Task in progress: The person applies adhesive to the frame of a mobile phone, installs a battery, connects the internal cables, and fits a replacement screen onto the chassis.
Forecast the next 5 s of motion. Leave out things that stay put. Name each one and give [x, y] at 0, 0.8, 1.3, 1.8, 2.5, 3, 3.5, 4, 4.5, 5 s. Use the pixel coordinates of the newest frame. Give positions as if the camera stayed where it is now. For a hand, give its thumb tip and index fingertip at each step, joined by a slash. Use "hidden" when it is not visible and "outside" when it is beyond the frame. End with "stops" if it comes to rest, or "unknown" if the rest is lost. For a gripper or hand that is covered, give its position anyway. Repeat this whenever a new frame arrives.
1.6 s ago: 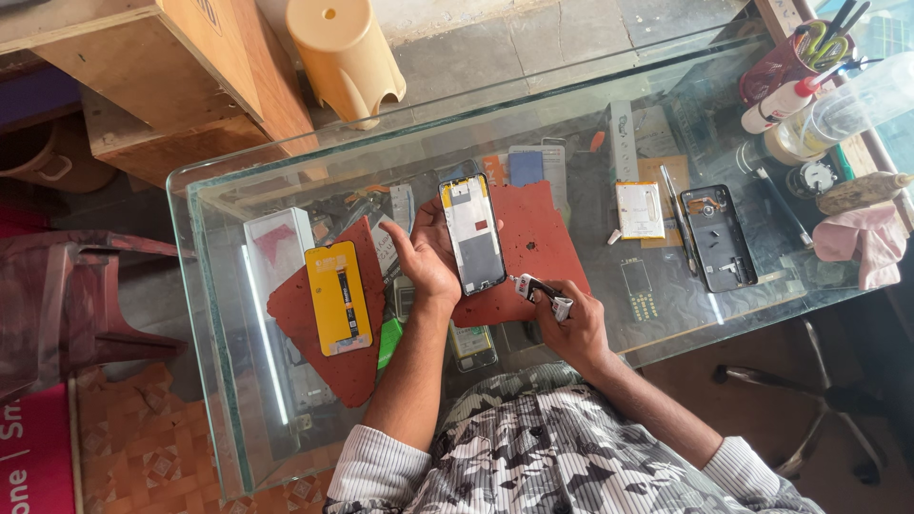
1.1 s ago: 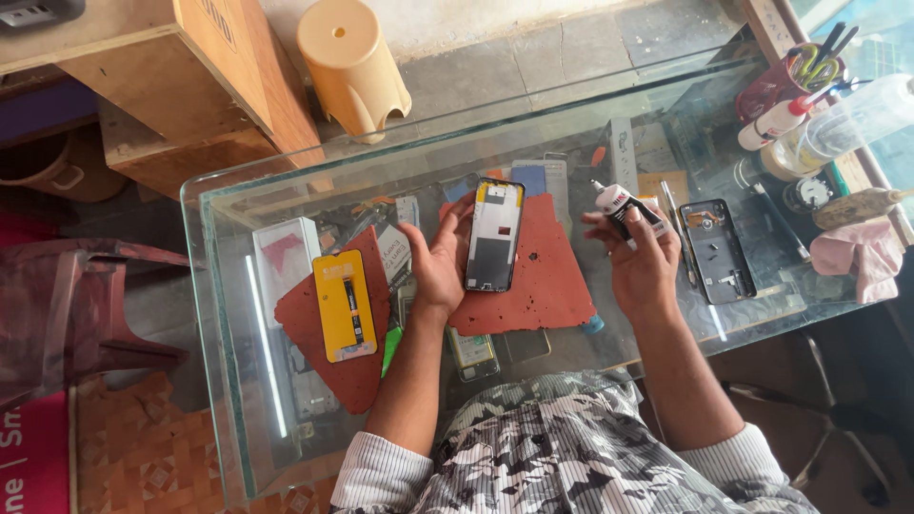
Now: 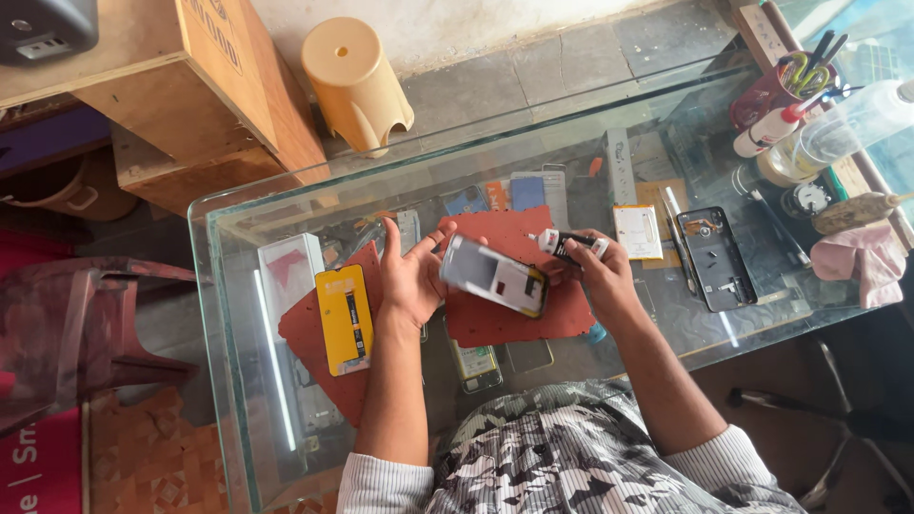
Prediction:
black and white glue tube: [571, 246] [513, 275] [524, 263] [537, 258] [556, 297] [554, 310] [560, 306] [565, 311] [530, 283] [617, 246]
left hand: [384, 218]/[456, 224] [449, 236]/[493, 225] [450, 239]/[498, 227] [452, 238]/[498, 229] [446, 235]/[497, 225] [446, 235]/[494, 225] [446, 234]/[496, 223] [443, 234]/[495, 223] [447, 233]/[499, 226] [439, 233]/[491, 222]
right hand: [571, 242]/[561, 241] [511, 279]/[515, 266] [522, 264]/[526, 254] [532, 254]/[536, 248] [548, 295]/[550, 287] [547, 309]/[547, 302] [556, 304]/[557, 297] [561, 310]/[561, 303] [526, 283]/[525, 269] [612, 241]/[618, 232]

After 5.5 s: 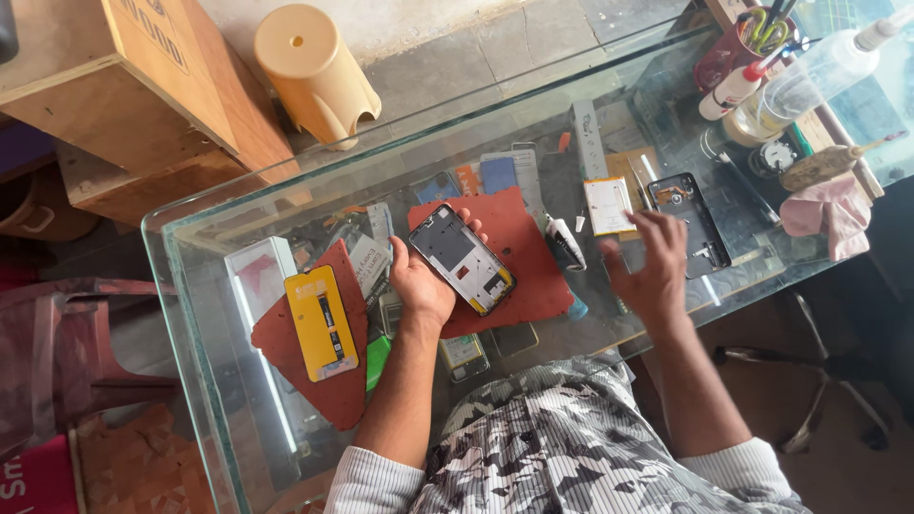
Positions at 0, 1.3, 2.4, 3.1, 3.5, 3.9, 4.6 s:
phone chassis frame: [461, 258] [463, 261] [476, 255] [485, 263] [480, 263] [487, 274] [489, 278]
yellow-backed replacement screen: [321, 323] [315, 304] [561, 238] [541, 251] [532, 269] [509, 265] [500, 269]
left hand: [389, 233]/[449, 208] [398, 233]/[447, 213] [439, 236]/[442, 202] [443, 255]/[457, 207] [442, 259]/[454, 210] [457, 268]/[469, 215] [463, 276]/[470, 216]
right hand: [604, 241]/[627, 210] [329, 349]/[327, 269] [599, 225]/[544, 207] [547, 293]/[545, 226] [530, 304]/[530, 232] [506, 296]/[506, 224] [497, 306]/[491, 231]

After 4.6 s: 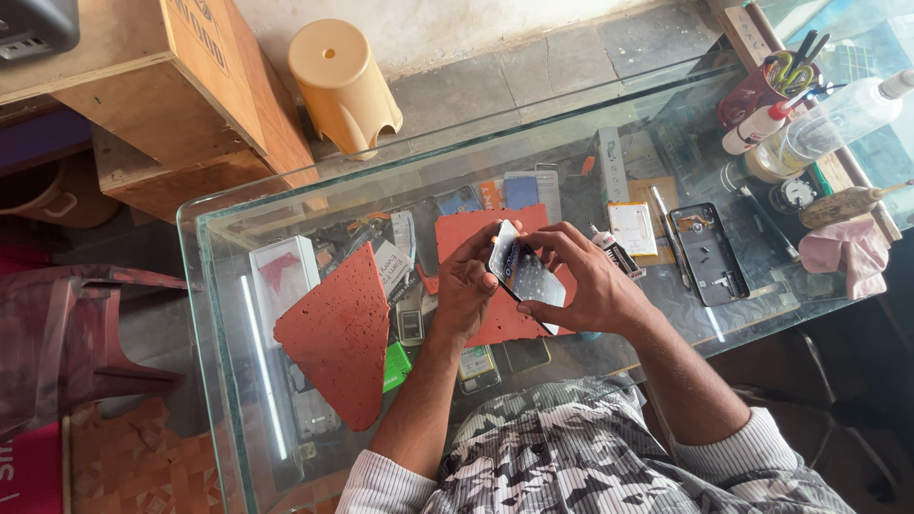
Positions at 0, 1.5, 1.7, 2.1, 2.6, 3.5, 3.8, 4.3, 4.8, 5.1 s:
phone chassis frame: [516, 284] [506, 278] [494, 269] [490, 267] [492, 264] [507, 282] [502, 285] [492, 287] [489, 293] [489, 294]
yellow-backed replacement screen: [526, 277] [506, 276] [494, 268] [490, 266] [492, 263] hidden hidden hidden hidden hidden
left hand: [491, 281]/[500, 224] [439, 244]/[469, 208] [426, 239]/[464, 212] [428, 239]/[466, 218] [431, 241]/[463, 216] [493, 320]/[461, 264] [482, 320]/[463, 278] [482, 318]/[465, 279] [483, 321]/[459, 275] [483, 323]/[464, 285]
right hand: [523, 312]/[522, 239] [563, 259]/[530, 217] [594, 275]/[559, 230] [534, 302]/[549, 250] [539, 293]/[559, 246] [542, 265]/[551, 236] [537, 268]/[552, 243] [485, 291]/[481, 273] [489, 290]/[475, 278] [493, 290]/[477, 281]

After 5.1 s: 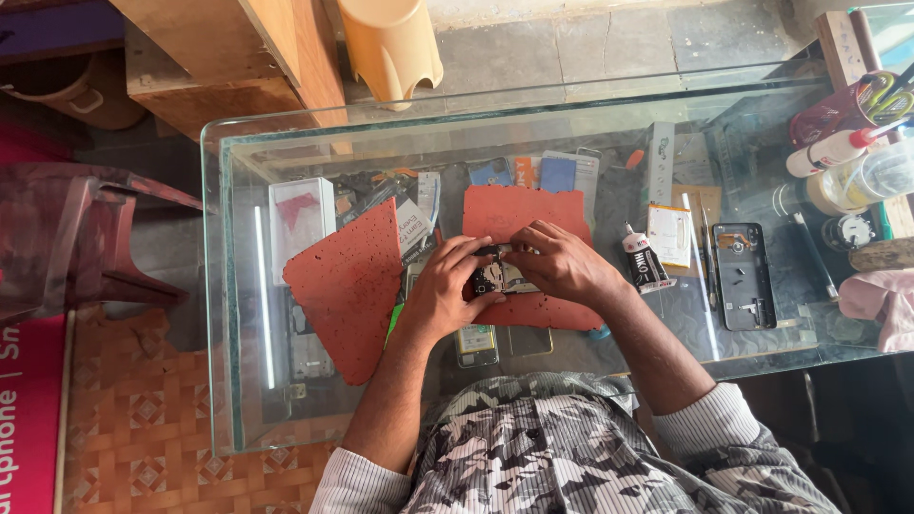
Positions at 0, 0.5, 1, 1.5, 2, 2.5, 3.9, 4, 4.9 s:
right hand: [519, 269]/[505, 257] [518, 272]/[500, 257] [517, 271]/[502, 259] [519, 273]/[501, 260] [513, 273]/[505, 266] [566, 251]/[549, 234] [514, 290]/[507, 251] [512, 288]/[503, 254] [632, 276]/[656, 253]

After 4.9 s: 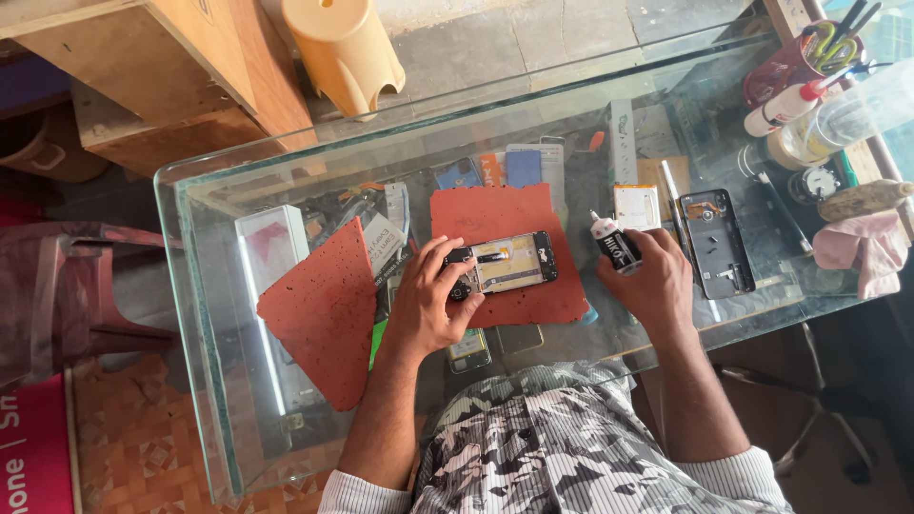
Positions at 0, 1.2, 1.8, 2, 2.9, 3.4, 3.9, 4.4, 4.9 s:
black and white glue tube: [617, 246] [500, 323] [496, 345] [493, 346] [492, 343] [500, 335] [517, 335] [524, 337] [528, 350]
small white glue cap: hidden [589, 244] [542, 353] [540, 352] [537, 349] [512, 340] [523, 346] [534, 351] [543, 356]
left hand: [481, 295]/[469, 263] [531, 304]/[505, 317] [516, 321]/[495, 331] [515, 324]/[495, 331] [513, 319]/[496, 328] [503, 317]/[490, 320] [512, 324]/[503, 317] [525, 336]/[512, 334] [538, 356]/[521, 350]
right hand: [605, 259]/[626, 233] [587, 245]/[588, 235] [537, 353]/[529, 337] [533, 352]/[527, 340] [532, 346]/[526, 334] [522, 340]/[520, 326] [529, 328]/[544, 342] [534, 337]/[547, 351] [540, 359]/[548, 351]

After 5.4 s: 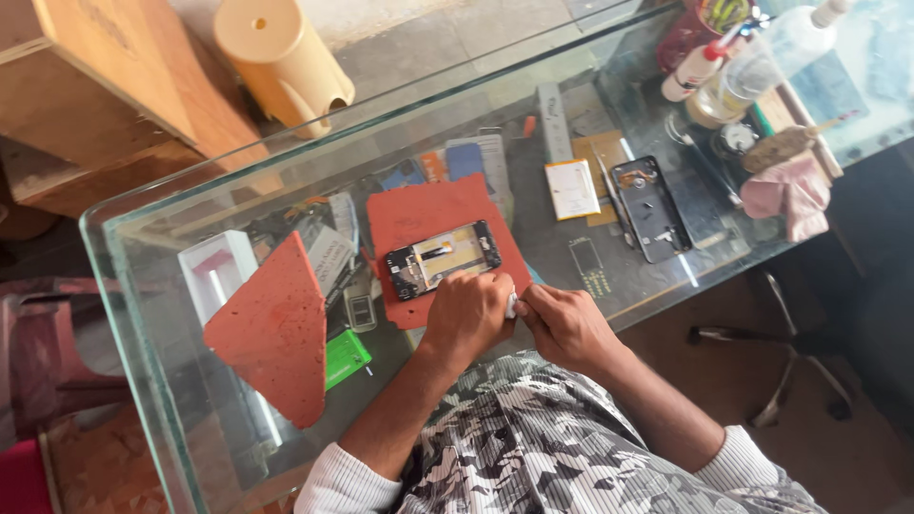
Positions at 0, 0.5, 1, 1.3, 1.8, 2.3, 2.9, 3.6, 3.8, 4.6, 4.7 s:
black and white glue tube: [511, 304] [579, 194] [584, 142] stops
left hand: [506, 308]/[497, 302] [564, 245]/[548, 182] [602, 236]/[577, 190] [598, 231]/[573, 191] [592, 232]/[564, 196] [591, 233]/[562, 198] [669, 251]/[664, 227] [868, 228]/[875, 185] [888, 208]/[885, 162] [906, 189]/[889, 159] [910, 186]/[892, 158]
right hand: [518, 310]/[529, 311] [593, 214]/[578, 237] [746, 260]/[741, 284] [671, 228]/[705, 208] [641, 261]/[660, 228] [673, 228]/[690, 222] [663, 236]/[693, 211] [797, 209]/[782, 200] [802, 203]/[766, 187] [732, 171]/[740, 146] [724, 158]/[739, 128]

